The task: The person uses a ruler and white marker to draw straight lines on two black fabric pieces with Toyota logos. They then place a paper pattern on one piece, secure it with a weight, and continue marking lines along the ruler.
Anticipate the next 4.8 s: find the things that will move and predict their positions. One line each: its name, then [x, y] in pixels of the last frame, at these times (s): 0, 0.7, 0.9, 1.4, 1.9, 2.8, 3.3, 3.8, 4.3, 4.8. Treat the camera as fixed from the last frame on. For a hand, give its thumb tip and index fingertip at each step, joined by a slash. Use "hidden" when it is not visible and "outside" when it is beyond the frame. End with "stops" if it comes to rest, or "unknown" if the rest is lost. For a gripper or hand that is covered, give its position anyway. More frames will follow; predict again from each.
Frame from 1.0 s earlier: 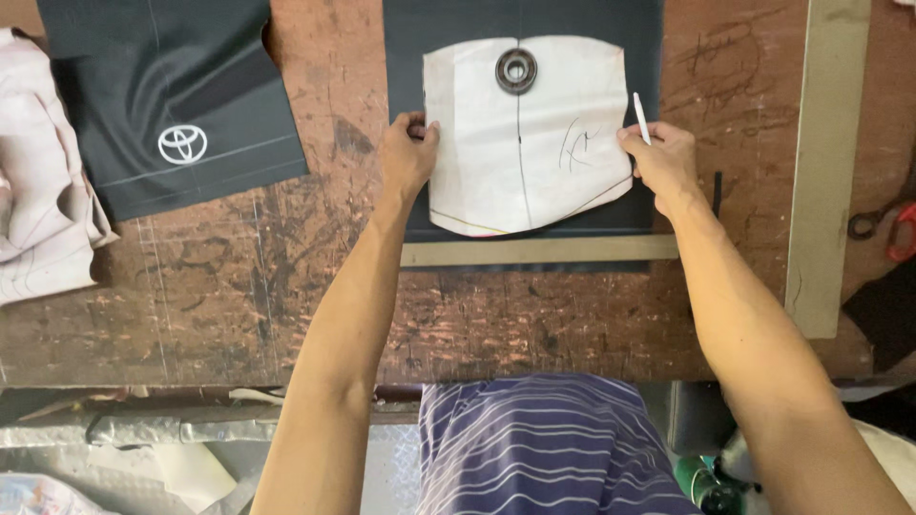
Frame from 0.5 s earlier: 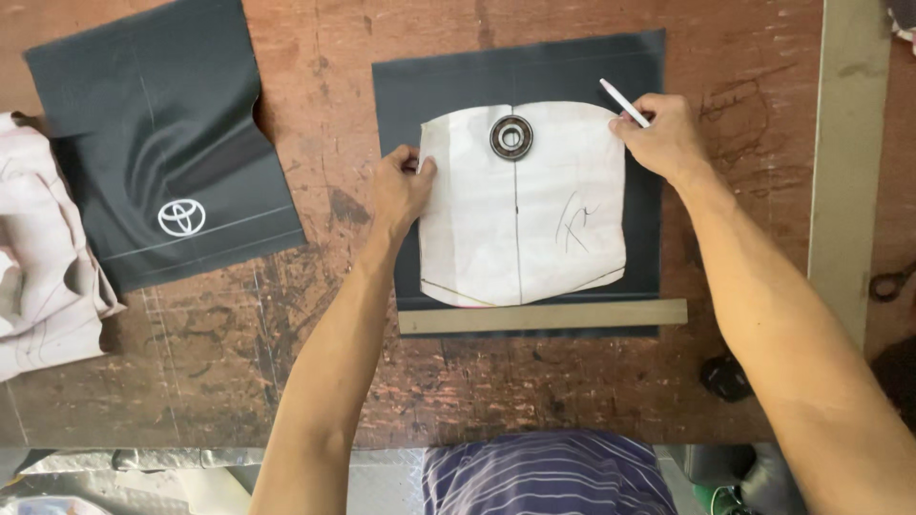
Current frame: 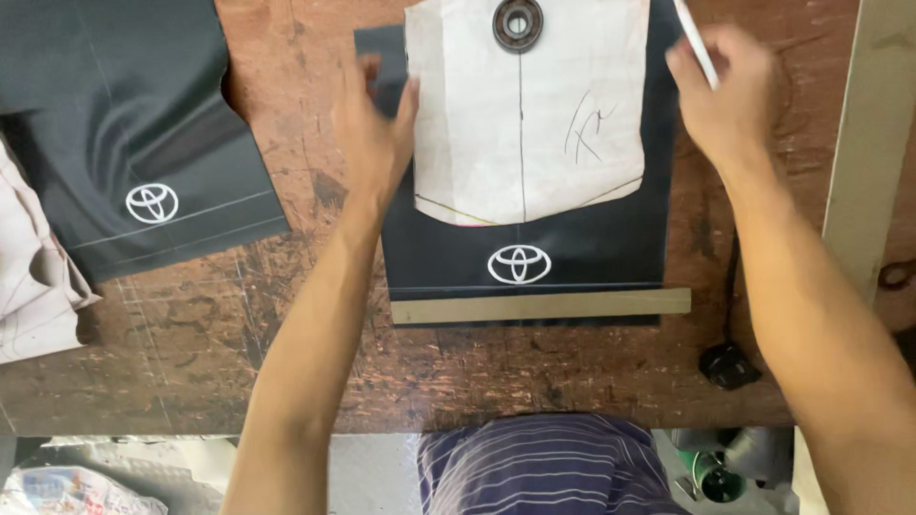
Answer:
narrow tan cardboard ruler: [540, 306] [543, 304] [539, 284] [535, 283] [532, 285] [527, 289] [522, 293] stops
white marker pen: [696, 43] [712, 284] [719, 264] [710, 264] [705, 266] [663, 276] [618, 292] stops
left hand: [415, 92]/[386, 73] [401, 306]/[387, 288] [387, 290]/[376, 271] [384, 286]/[375, 266] [389, 300]/[381, 272] [532, 352]/[534, 315] [534, 355]/[533, 314] [537, 356]/[533, 314] [425, 301]/[417, 281] [396, 304]/[386, 280]
right hand: [683, 72]/[689, 66] [693, 287]/[699, 288] [693, 275]/[699, 277] [686, 274]/[691, 277] [682, 275]/[688, 276] [657, 282]/[665, 280] [603, 310]/[619, 278] stops

